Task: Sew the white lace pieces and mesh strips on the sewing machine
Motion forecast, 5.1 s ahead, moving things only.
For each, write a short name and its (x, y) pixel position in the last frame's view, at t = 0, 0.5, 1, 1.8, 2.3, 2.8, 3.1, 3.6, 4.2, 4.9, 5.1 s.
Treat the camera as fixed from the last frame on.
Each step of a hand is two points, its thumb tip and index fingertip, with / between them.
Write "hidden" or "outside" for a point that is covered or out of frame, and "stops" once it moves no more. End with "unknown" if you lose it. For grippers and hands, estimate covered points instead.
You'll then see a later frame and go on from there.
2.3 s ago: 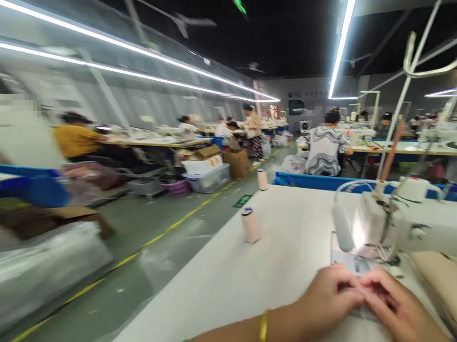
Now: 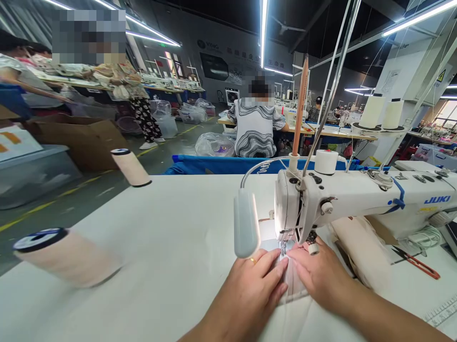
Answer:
sheer white mesh fabric piece: (293, 283) (289, 289) (291, 277) (285, 259) (287, 284) (286, 270) (284, 259) (286, 276) (287, 270) (286, 264) (286, 262)
left hand: (275, 277)/(286, 268) (277, 321)/(282, 287) (271, 299)/(280, 280) (283, 269)/(275, 286) (269, 284)/(279, 301) (278, 268)/(278, 283) (271, 265)/(273, 281) (270, 289)/(280, 307) (274, 278)/(285, 292) (268, 271)/(279, 280) (270, 266)/(280, 275)
right hand: (300, 262)/(289, 263) (298, 321)/(286, 287) (301, 275)/(293, 284) (300, 260)/(301, 271) (299, 293)/(306, 303) (306, 273)/(304, 284) (296, 257)/(292, 269) (293, 289)/(302, 298) (299, 276)/(300, 287) (300, 267)/(296, 276) (299, 263)/(293, 268)

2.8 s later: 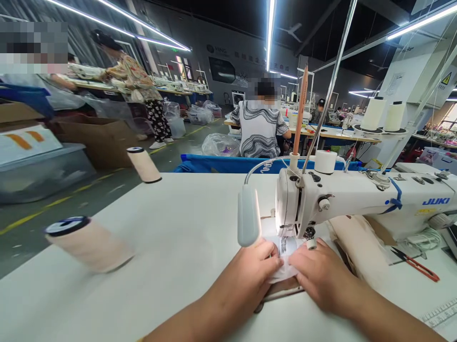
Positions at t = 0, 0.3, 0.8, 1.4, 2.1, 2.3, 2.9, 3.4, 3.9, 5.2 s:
sheer white mesh fabric piece: (285, 266) (284, 255) (285, 272) (286, 266) (285, 261) (286, 259) (280, 260) (286, 275) (289, 272) (286, 264)
left hand: (278, 263)/(277, 279) (271, 261)/(272, 276) (269, 283)/(278, 301) (274, 272)/(284, 286) (268, 267)/(279, 276) (270, 261)/(279, 271) (280, 273)/(269, 263) (271, 273)/(274, 290) (277, 277)/(281, 287) (270, 273)/(279, 286)
right hand: (304, 271)/(302, 281) (295, 253)/(291, 265) (292, 285)/(300, 293) (297, 273)/(298, 283) (299, 265)/(295, 273) (298, 261)/(293, 265) (306, 262)/(289, 256) (302, 276)/(299, 285) (304, 275)/(297, 283) (303, 273)/(296, 280)

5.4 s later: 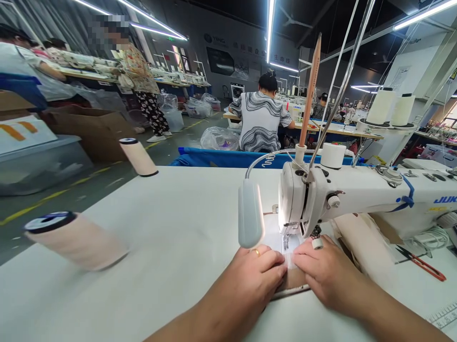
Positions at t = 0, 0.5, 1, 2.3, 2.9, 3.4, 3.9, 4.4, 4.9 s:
sheer white mesh fabric piece: (288, 256) (285, 254) (286, 262) (281, 250) (277, 288) (282, 291) (287, 293) stops
left hand: (271, 271)/(281, 285) (271, 251)/(272, 271) (273, 270)/(283, 283) (272, 268)/(266, 288) (257, 273)/(254, 285) (277, 277)/(279, 269) (286, 266)/(274, 281) (288, 266)/(286, 282) (287, 269)/(270, 275)
right hand: (308, 268)/(296, 273) (298, 263)/(289, 265) (301, 268)/(298, 280) (302, 258)/(288, 258) (287, 298)/(277, 306) (290, 287)/(301, 294) (288, 277)/(289, 266) (288, 269)/(292, 270) (291, 268)/(293, 273)

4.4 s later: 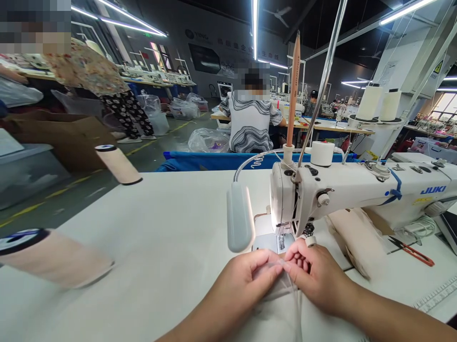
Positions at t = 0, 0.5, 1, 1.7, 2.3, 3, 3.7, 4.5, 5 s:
sheer white mesh fabric piece: (286, 290) (286, 290) (285, 291) (285, 286) (284, 276) (281, 270) (280, 264) stops
left hand: (284, 265)/(283, 281) (283, 269)/(266, 276) (283, 269)/(279, 281) (267, 266)/(278, 280) (270, 260)/(283, 262) (268, 294)/(270, 290) (269, 264)/(277, 279) (269, 268)/(285, 273) (268, 274)/(277, 283)
right hand: (285, 268)/(288, 269) (287, 267)/(289, 271) (289, 269)/(290, 273) (292, 260)/(287, 267) (298, 257)/(293, 267) (295, 270)/(292, 282) (294, 262)/(292, 273) (301, 265)/(290, 270) (302, 265)/(287, 271)

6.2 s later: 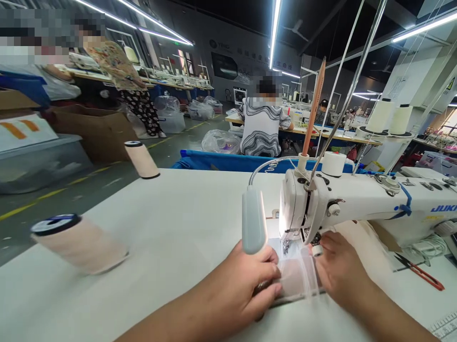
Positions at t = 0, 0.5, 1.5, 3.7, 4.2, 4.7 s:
sheer white mesh fabric piece: (296, 271) (288, 266) (287, 262) hidden (59, 324) (134, 279)
left hand: (272, 282)/(266, 300) (273, 278)/(287, 293) (272, 271)/(287, 277) unknown
right hand: (318, 260)/(307, 265) (304, 281)/(298, 290) (307, 273)/(296, 278) unknown

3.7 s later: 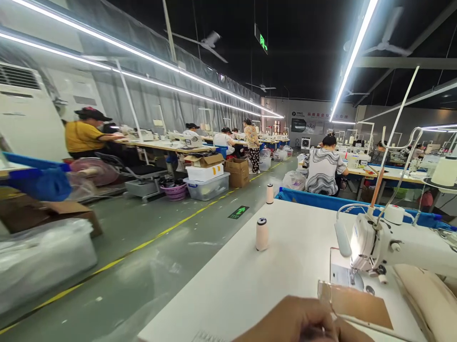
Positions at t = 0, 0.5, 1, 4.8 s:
sheer white mesh fabric piece: (330, 318) (278, 256) (284, 253) (281, 265)
left hand: outside (265, 239)/(265, 248) (284, 274)/(289, 261) outside

